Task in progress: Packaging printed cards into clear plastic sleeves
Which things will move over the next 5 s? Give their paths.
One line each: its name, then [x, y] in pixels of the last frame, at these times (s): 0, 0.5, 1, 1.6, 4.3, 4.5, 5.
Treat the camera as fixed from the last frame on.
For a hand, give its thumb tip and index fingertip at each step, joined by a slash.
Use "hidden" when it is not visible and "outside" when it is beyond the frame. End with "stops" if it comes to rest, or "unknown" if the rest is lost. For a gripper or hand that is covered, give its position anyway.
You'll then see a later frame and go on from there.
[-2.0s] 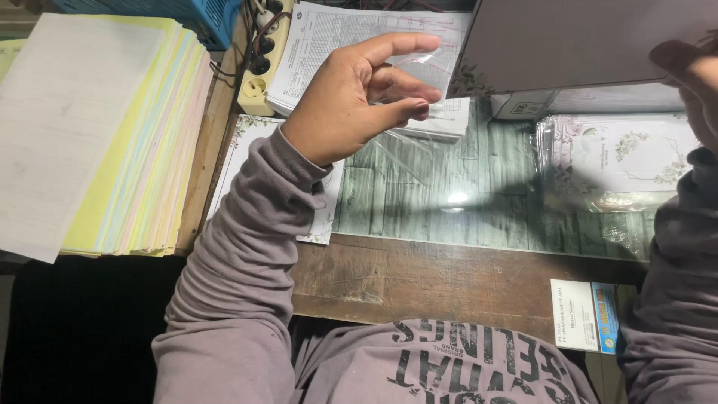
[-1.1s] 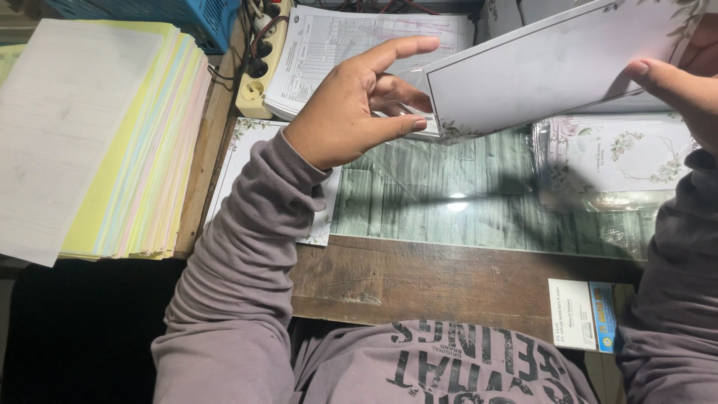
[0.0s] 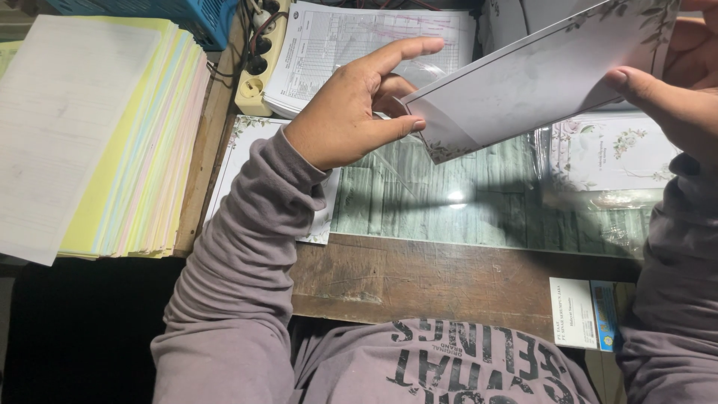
floral invitation card: [538, 81] [506, 114] [468, 143] [461, 156] [631, 154] stops
clear plastic sleeve: [421, 129] [456, 128] [468, 132] [472, 138] [631, 154] stops
left hand: [420, 121]/[442, 42] [442, 127]/[473, 50] [446, 129]/[481, 43] [464, 139]/[490, 52] [423, 235]/[423, 208] [422, 252]/[419, 224] [338, 170]/[306, 116]
right hand: [612, 71]/[652, 3] [569, 109]/[609, 45] [522, 155]/[514, 113] [507, 167]/[509, 135] [631, 108]/[634, 79] [472, 200]/[476, 198] [431, 205]/[452, 204]

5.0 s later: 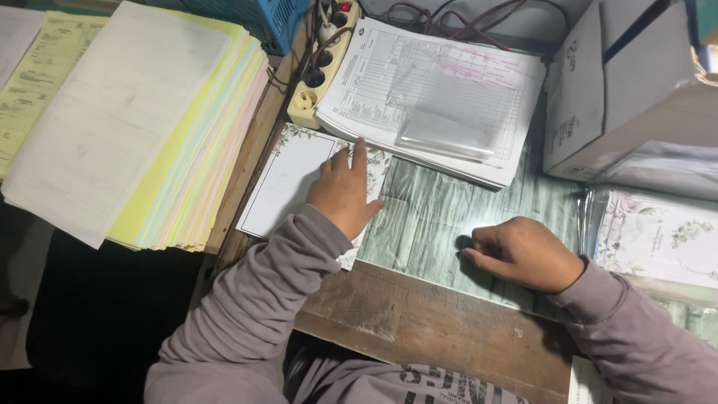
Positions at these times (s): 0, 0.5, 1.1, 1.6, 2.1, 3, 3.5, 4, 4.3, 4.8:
floral invitation card: [301, 189] [359, 187] [350, 210] [487, 244] [482, 268] [472, 263] [471, 267] [472, 273] [471, 281] [477, 302]
left hand: [379, 202]/[358, 144] [350, 188]/[355, 162] [345, 201]/[347, 179] [429, 212]/[413, 153] [454, 273]/[461, 222] [457, 299]/[464, 211] [454, 310]/[463, 212] [455, 315]/[466, 211] [466, 300]/[468, 213] [446, 117]/[448, 104]
right hand: [465, 254]/[487, 258] [475, 242]/[493, 248] [477, 240]/[486, 245] [531, 222]/[544, 193] [518, 297]/[508, 241] [454, 319]/[451, 249] [444, 325]/[453, 243] [477, 255]/[491, 199] [496, 251]/[510, 210] [498, 268]/[498, 239]

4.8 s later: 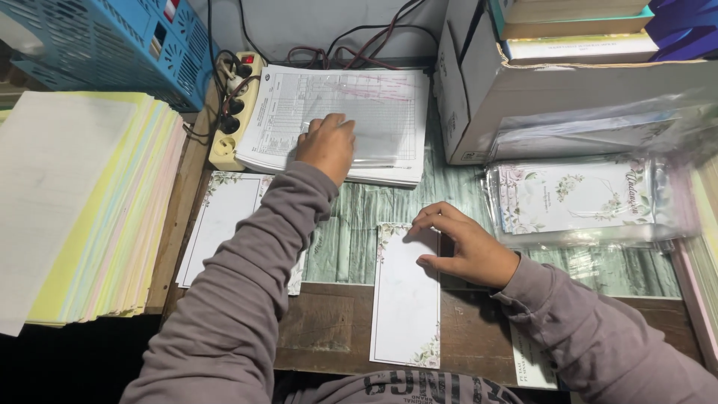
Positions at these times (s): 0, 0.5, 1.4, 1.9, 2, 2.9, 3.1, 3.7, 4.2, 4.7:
floral invitation card: [407, 294] [407, 294] [407, 294] [410, 298] [408, 300] [400, 306] [399, 309] [401, 306] [405, 304] [447, 281]
clear plastic sleeve: [372, 129] [372, 129] [364, 130] [394, 190] [396, 187] [361, 185] [346, 183] [366, 182] [346, 176] [343, 187]
stack of clear plastic sleeves: [368, 132] [368, 132] [368, 132] [373, 142] [372, 145] [351, 169] stops
left hand: [351, 138]/[353, 127] [348, 150]/[346, 148] [348, 124]/[315, 67] [383, 200]/[370, 159] [369, 193]/[352, 145] [334, 179]/[287, 138] [325, 181]/[261, 123] [342, 175]/[351, 169] [323, 164]/[325, 156] [334, 174]/[331, 159]
right hand: [419, 259]/[413, 234] [420, 260]/[413, 238] [420, 261]/[412, 237] [424, 249]/[420, 229] [421, 250]/[416, 229] [404, 262]/[391, 215] [396, 263]/[382, 217] [409, 270]/[392, 226] [411, 288]/[395, 244] [464, 270]/[447, 263]

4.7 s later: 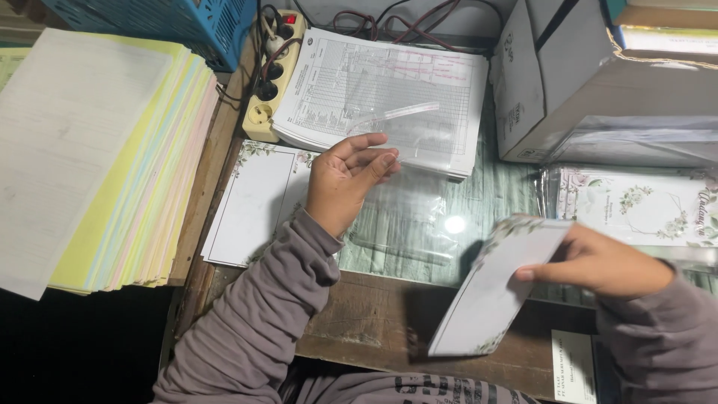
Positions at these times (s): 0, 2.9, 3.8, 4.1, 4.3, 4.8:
floral invitation card: [496, 286] [458, 142] [441, 218] [489, 163] [482, 172] [490, 173]
clear plastic sleeve: [398, 174] [421, 194] [440, 208] [489, 156] [495, 153] [510, 150]
left hand: [393, 159]/[388, 142] [415, 182]/[416, 174] [429, 206]/[424, 199] [426, 206]/[431, 180] [423, 196]/[425, 184] [421, 193]/[427, 185]

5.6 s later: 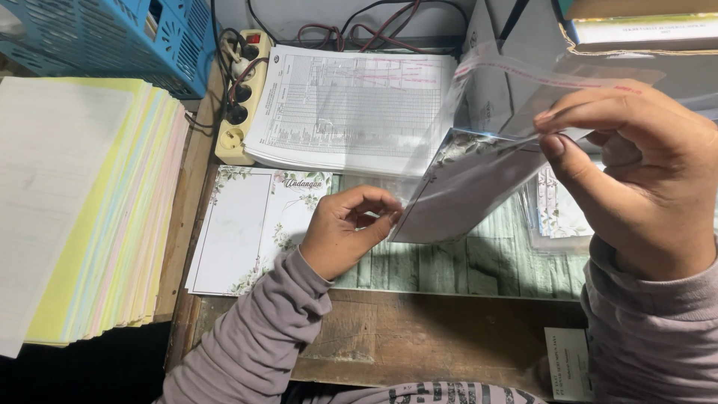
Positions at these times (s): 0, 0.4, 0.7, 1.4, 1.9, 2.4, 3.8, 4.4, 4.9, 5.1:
floral invitation card: [466, 186] [467, 188] [470, 183] [489, 206] [623, 198] stops
clear plastic sleeve: [488, 148] [490, 146] [487, 143] [500, 205] [629, 195] [620, 199] stops
floral invitation card: [257, 230] [257, 230] [257, 230] [257, 230] [257, 230] [257, 230] [387, 248] [458, 288] [448, 285] [445, 284]
left hand: [399, 217]/[399, 209] [394, 216]/[397, 198] [399, 214]/[401, 203] [407, 235]/[413, 205] [401, 214]/[406, 205] [380, 207]/[371, 202] [312, 235]/[308, 163] [406, 284]/[411, 231] stops
right hand: [538, 132]/[550, 133] [545, 134]/[564, 108] [558, 114]/[601, 69] [549, 194]/[539, 185] [674, 143]/[680, 133] [610, 156]/[644, 143] [461, 229]/[450, 135] [512, 254]/[519, 213] [491, 293]/[462, 236] [474, 295]/[457, 236]

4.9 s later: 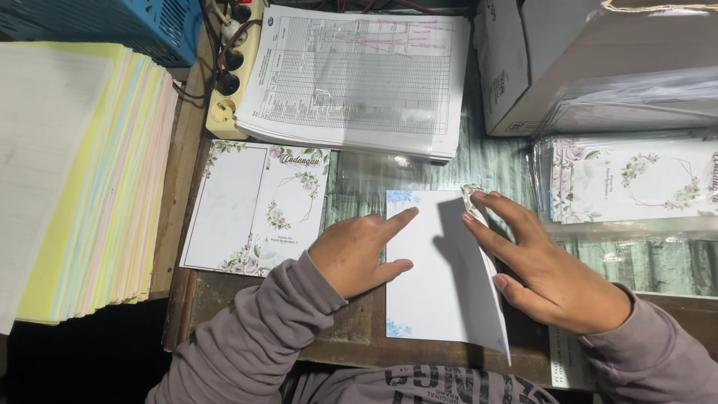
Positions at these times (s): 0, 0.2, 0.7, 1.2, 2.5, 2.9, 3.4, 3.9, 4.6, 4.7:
floral invitation card: [447, 269] [444, 268] [431, 268] [428, 272] [428, 275] [423, 290] [467, 287] [464, 314] [487, 328] [487, 328]
clear plastic sleeve: hidden hidden hidden hidden [388, 175] [388, 175] [391, 178] [406, 187] [443, 250] [443, 250]
left hand: [409, 265]/[414, 209] [408, 264]/[413, 209] [408, 258]/[407, 207] [410, 303]/[403, 205] [411, 313]/[406, 205] [424, 269]/[402, 196] [384, 205]/[389, 202] [409, 212]/[416, 203] [403, 194]/[419, 228] [406, 201]/[404, 268]
right hand: [491, 279]/[464, 218] [473, 281]/[458, 218] [453, 308]/[435, 238] [410, 323]/[396, 242] [427, 256]/[432, 187] [454, 240]/[457, 185] [504, 221]/[500, 180] [481, 238]/[465, 163] [511, 267]/[473, 213] [515, 266]/[479, 210]

